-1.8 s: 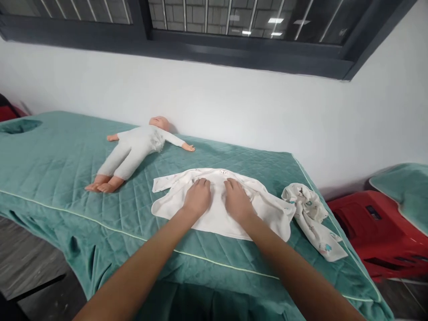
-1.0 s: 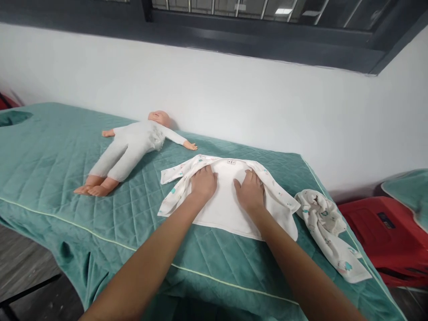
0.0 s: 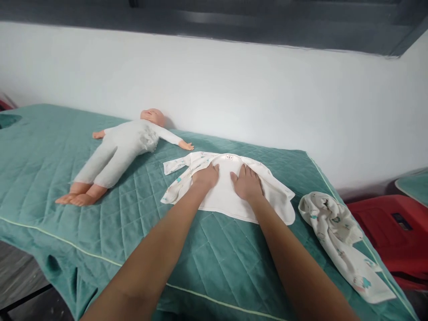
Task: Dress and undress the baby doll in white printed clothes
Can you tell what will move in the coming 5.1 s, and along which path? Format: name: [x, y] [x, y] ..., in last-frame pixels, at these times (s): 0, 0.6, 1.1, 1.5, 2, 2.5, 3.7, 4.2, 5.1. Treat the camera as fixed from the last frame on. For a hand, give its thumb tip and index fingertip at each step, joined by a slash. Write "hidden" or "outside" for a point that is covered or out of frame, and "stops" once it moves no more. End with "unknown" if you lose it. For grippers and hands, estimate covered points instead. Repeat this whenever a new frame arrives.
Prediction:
white printed baby shirt: [226, 187] [227, 183] [216, 185] [225, 189] [225, 188] [225, 190] [221, 187] [223, 185] [227, 186]
left hand: [218, 164]/[211, 164] [220, 187]/[222, 177] [184, 171]/[180, 158] [176, 156]/[176, 152] [171, 162]/[174, 160] [188, 196]/[190, 187] [165, 180]/[168, 181] [166, 180]/[165, 180] [184, 190]/[187, 184]
right hand: [233, 172]/[244, 164] [228, 187]/[236, 174] [212, 178]/[216, 169] [207, 167]/[210, 159] [213, 162]/[214, 158] [213, 165]/[214, 158] [204, 164]/[206, 156] [201, 160]/[206, 158] [206, 163]/[199, 153]

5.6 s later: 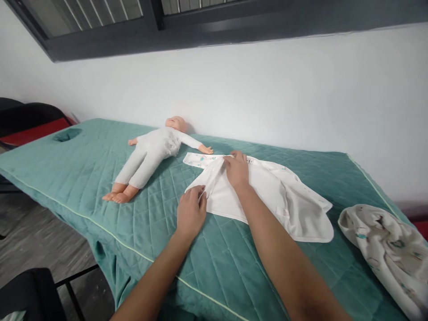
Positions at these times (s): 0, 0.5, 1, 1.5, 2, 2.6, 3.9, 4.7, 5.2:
white printed baby shirt: [251, 192] [253, 192] [251, 193] [248, 193] [248, 192] [243, 193] [244, 193] [250, 192] [250, 192]
left hand: [204, 194]/[206, 189] [201, 191]/[201, 191] [205, 194]/[206, 193] [205, 195]/[207, 193] [221, 202]/[226, 197] [280, 182]/[281, 171] [282, 185]/[286, 171] [139, 148]/[139, 152] [147, 139]/[157, 148]
right hand: [228, 161]/[222, 159] [228, 169]/[222, 171] [221, 171]/[224, 153] [224, 174]/[230, 162] [304, 191]/[314, 196] [331, 177]/[337, 175] [314, 178]/[311, 171] [187, 132]/[195, 127] unknown

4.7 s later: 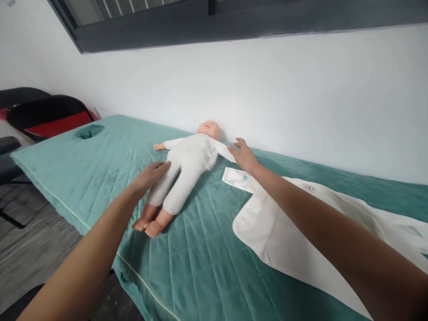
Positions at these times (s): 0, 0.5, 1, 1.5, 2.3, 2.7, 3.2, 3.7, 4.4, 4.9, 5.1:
white printed baby shirt: [308, 232] [308, 232] [308, 232] [308, 232] [298, 234] [291, 230] [295, 231] [295, 236] [300, 236] [300, 230] [305, 236]
baby doll: [191, 157] [196, 157] [330, 201] [335, 216] [330, 221] [347, 237] [359, 243] [356, 239] [354, 232] [344, 223] [342, 221]
left hand: [172, 161]/[169, 164] [182, 150]/[191, 161] [329, 213]/[306, 189] [314, 214]/[308, 218] [276, 196]/[274, 190] [266, 187]/[265, 189] [258, 182]/[259, 184] [277, 189]/[277, 194] [275, 186]/[272, 190] [277, 185]/[275, 186] [281, 183]/[279, 185]

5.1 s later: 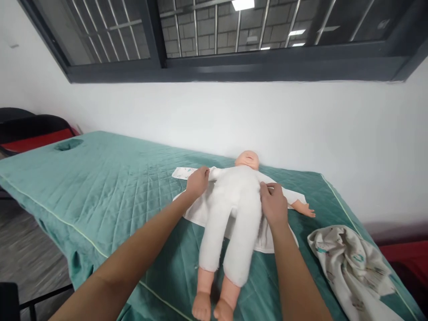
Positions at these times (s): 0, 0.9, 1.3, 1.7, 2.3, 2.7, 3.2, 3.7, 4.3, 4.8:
white printed baby shirt: [224, 207] [240, 210] [239, 209] [239, 208] [234, 207] [230, 200] [227, 198] [232, 198] [240, 200] [241, 207]
baby doll: [237, 190] [220, 188] [220, 188] [219, 186] [218, 188] [217, 188] [219, 189] [218, 189] [219, 190] [216, 191]
left hand: [207, 171]/[209, 174] [207, 168]/[210, 171] [196, 179]/[197, 185] [210, 163]/[204, 170] [207, 207]/[216, 197] [190, 201]/[193, 192] [196, 215]/[201, 212] [221, 164]/[222, 170] [244, 172]/[242, 171] [259, 188]/[265, 187]
right hand: [263, 182]/[265, 184] [239, 186]/[240, 177] [238, 185]/[240, 176] [237, 183]/[239, 175] [236, 184]/[239, 176] [237, 184]/[240, 176] [236, 184]/[240, 176] [237, 184]/[240, 176] [237, 185]/[239, 175] [235, 191]/[230, 182]

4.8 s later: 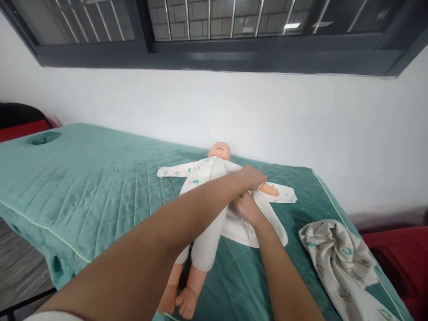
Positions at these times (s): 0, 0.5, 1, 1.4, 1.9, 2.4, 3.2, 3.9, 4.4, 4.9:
white printed baby shirt: [234, 203] [233, 206] [235, 206] [234, 206] [235, 204] [234, 199] [233, 199] [231, 197] [228, 194] [217, 184]
left hand: [252, 184]/[259, 183] [250, 177]/[257, 177] [249, 178]/[255, 178] [249, 176]/[254, 176] [250, 177]/[254, 176] [251, 182]/[253, 178] stops
right hand: [228, 187]/[223, 178] [259, 191]/[261, 192] [257, 186]/[261, 193] [249, 192]/[254, 192] [260, 184]/[260, 181] [278, 180]/[285, 184] [279, 182]/[288, 185] unknown

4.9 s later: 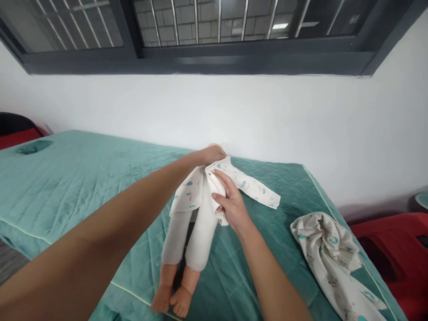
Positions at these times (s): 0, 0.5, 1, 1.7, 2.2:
white printed baby shirt: [211, 184] [206, 183] [197, 182] [204, 184] [204, 189]
right hand: [212, 193]/[214, 169] [204, 204]/[192, 195] [200, 203]/[199, 185] [225, 216]/[229, 213] [235, 223]/[236, 217]

